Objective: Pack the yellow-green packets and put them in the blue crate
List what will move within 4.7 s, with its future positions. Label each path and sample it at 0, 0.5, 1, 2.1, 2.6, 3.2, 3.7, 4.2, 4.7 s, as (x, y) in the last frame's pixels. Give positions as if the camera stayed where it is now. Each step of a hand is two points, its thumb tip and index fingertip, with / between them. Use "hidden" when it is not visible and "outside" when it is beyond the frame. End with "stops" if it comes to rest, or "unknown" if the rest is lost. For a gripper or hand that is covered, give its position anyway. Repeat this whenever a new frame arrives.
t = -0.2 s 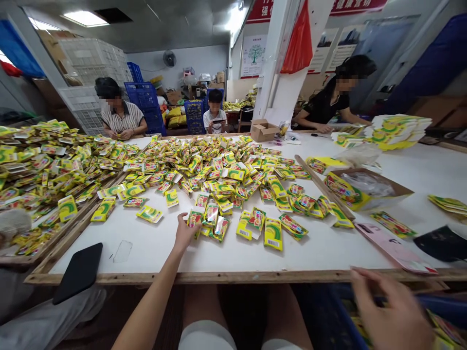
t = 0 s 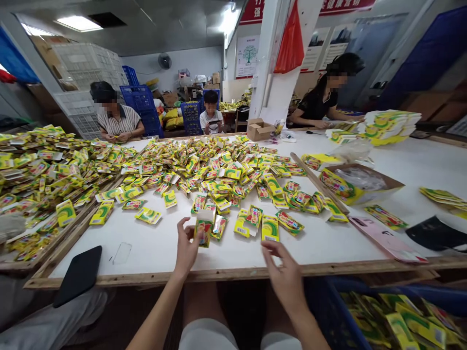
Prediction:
yellow-green packet: (204, 230) (230, 254) (233, 255) hidden hidden hidden hidden hidden hidden
yellow-green packet: (209, 210) (209, 210) (209, 210) (209, 211) (231, 243) (231, 252) (228, 254) (241, 253) hidden
left hand: (202, 229)/(192, 219) (226, 242)/(230, 242) (230, 239)/(231, 238) (213, 216)/(202, 203) (232, 247)/(221, 230) (227, 244)/(227, 233) (225, 237)/(226, 235) (222, 237)/(224, 231) (222, 240)/(219, 232)
right hand: (264, 247)/(262, 242) (234, 243)/(231, 238) (236, 240)/(233, 240) (346, 268)/(343, 263) (235, 236)/(239, 226) (236, 237)/(235, 230) (231, 235)/(227, 236) (251, 243)/(247, 240) (291, 258)/(288, 256)

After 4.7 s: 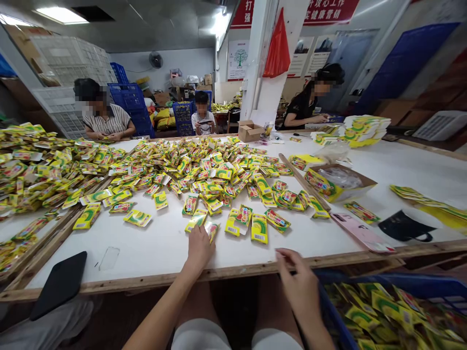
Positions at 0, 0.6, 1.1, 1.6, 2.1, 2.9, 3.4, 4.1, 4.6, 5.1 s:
yellow-green packet: (211, 231) (218, 252) (219, 255) (218, 253) (361, 273) hidden hidden hidden hidden hidden
yellow-green packet: (196, 222) (196, 222) (196, 222) (196, 222) (198, 220) (214, 249) (214, 251) (216, 250) (217, 249) hidden
left hand: (213, 240)/(210, 232) (214, 243)/(212, 233) (217, 240)/(218, 239) (215, 240)/(216, 238) (202, 227)/(196, 216) (213, 243)/(212, 237) (213, 239)/(213, 234) (214, 233)/(213, 235) (216, 240)/(218, 238) (216, 242)/(218, 239)
right hand: (277, 254)/(275, 252) (222, 239)/(222, 233) (222, 239)/(219, 238) (221, 237)/(219, 237) (336, 257)/(338, 256) (223, 245)/(221, 233) (221, 235)/(217, 233) (219, 232)/(218, 234) (219, 239)/(216, 238) (300, 236)/(296, 233)

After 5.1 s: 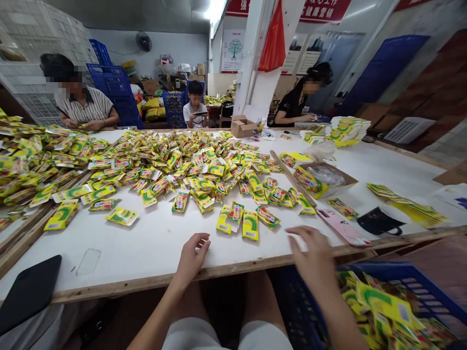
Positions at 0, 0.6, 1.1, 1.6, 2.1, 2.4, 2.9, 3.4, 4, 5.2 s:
yellow-green packet: (225, 219) (235, 205) (201, 235) (196, 232) (186, 229) (185, 224) (180, 224) (194, 242) (190, 250) (187, 251)
yellow-green packet: (236, 212) (246, 192) (218, 228) (211, 232) (197, 235) (197, 240) (206, 253) hidden hidden (224, 242)
left hand: (208, 240)/(210, 237) (210, 242)/(206, 228) (203, 228)/(195, 219) (195, 225)/(187, 217) (182, 225)/(175, 220) (180, 224)/(174, 219) (177, 226)/(171, 220) (191, 232)/(184, 221) (184, 231)/(189, 222) (179, 230)/(185, 217)
right hand: (292, 234)/(287, 230) (241, 203)/(238, 203) (219, 220)/(218, 221) (211, 221)/(211, 221) (199, 221)/(199, 222) (195, 223)/(199, 223) (197, 232)/(202, 233) (198, 230)/(196, 220) (196, 235)/(194, 222) (195, 232)/(190, 218)

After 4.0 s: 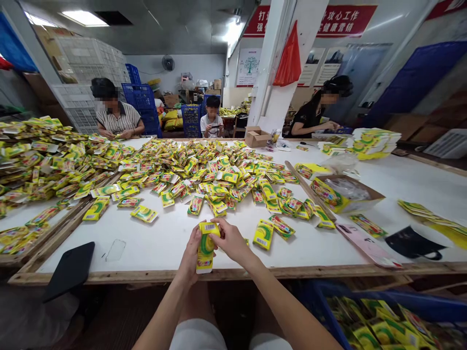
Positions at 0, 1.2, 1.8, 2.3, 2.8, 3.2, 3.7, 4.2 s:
yellow-green packet: (207, 246) (205, 245) (207, 248) (214, 239) (208, 251) (207, 253) (207, 253) (350, 270)
left hand: (202, 229)/(205, 222) (198, 226)/(203, 217) (200, 228)/(204, 227) (203, 238)/(205, 238) (209, 249)/(206, 236) (208, 241)/(207, 234) (207, 237)/(207, 236) (223, 247)/(221, 234)
right hand: (212, 235)/(210, 222) (211, 231)/(207, 218) (223, 246)/(214, 220) (216, 245)/(211, 241) (213, 244)/(212, 236) (211, 237)/(209, 235) (211, 235)/(210, 238) (321, 250)/(320, 251)

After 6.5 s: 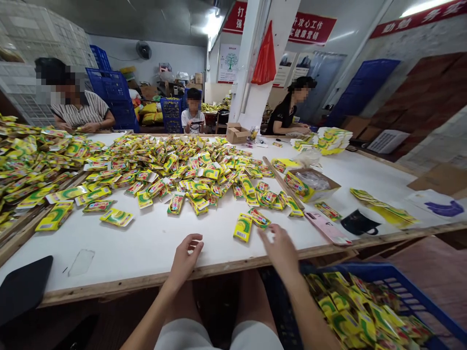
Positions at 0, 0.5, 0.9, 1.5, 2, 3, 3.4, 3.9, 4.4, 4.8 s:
yellow-green packet: (243, 227) (202, 237) (205, 247) (204, 250) (204, 250) (204, 251) (203, 248) (285, 242) hidden hidden
yellow-green packet: (259, 219) (259, 219) (259, 219) (259, 219) (259, 219) (259, 219) (259, 219) (259, 219) (236, 222) (209, 241)
left hand: (202, 241)/(201, 238) (202, 237)/(195, 226) (206, 246)/(202, 231) (203, 241)/(204, 233) (201, 233)/(201, 233) (202, 238)/(202, 238) (205, 240)/(203, 232) stops
right hand: (262, 229)/(268, 225) (210, 240)/(207, 235) (213, 245)/(211, 229) (210, 235)/(205, 233) (206, 229)/(205, 232) (207, 237)/(205, 237) (208, 245)/(206, 231) (276, 238)/(272, 227) (235, 229)/(240, 215) (217, 239)/(216, 227)

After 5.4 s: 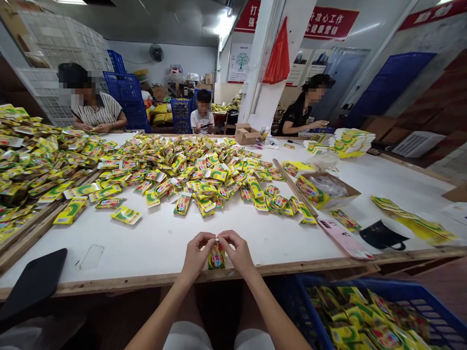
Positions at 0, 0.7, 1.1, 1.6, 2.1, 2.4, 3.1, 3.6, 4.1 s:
yellow-green packet: (182, 204) (182, 204) (181, 205) (207, 248) (210, 255) (210, 256) (257, 254) hidden hidden
yellow-green packet: (207, 204) (207, 204) (207, 204) (207, 204) (207, 204) (207, 204) (207, 204) (207, 204) (213, 255)
left hand: (215, 240)/(216, 239) (213, 237)/(214, 231) (186, 208)/(177, 198) (207, 249)/(203, 232) (209, 242)/(209, 233) (209, 241)/(210, 238) (208, 229)/(209, 221) (207, 206)/(209, 208) (211, 232)/(209, 237)
right hand: (221, 238)/(218, 239) (235, 243)/(232, 242) (315, 266)/(315, 261) (213, 244)/(216, 231) (215, 238)/(213, 234) (214, 239)/(212, 239) (265, 248)/(263, 244) (289, 270)/(287, 265) (221, 247)/(222, 238)

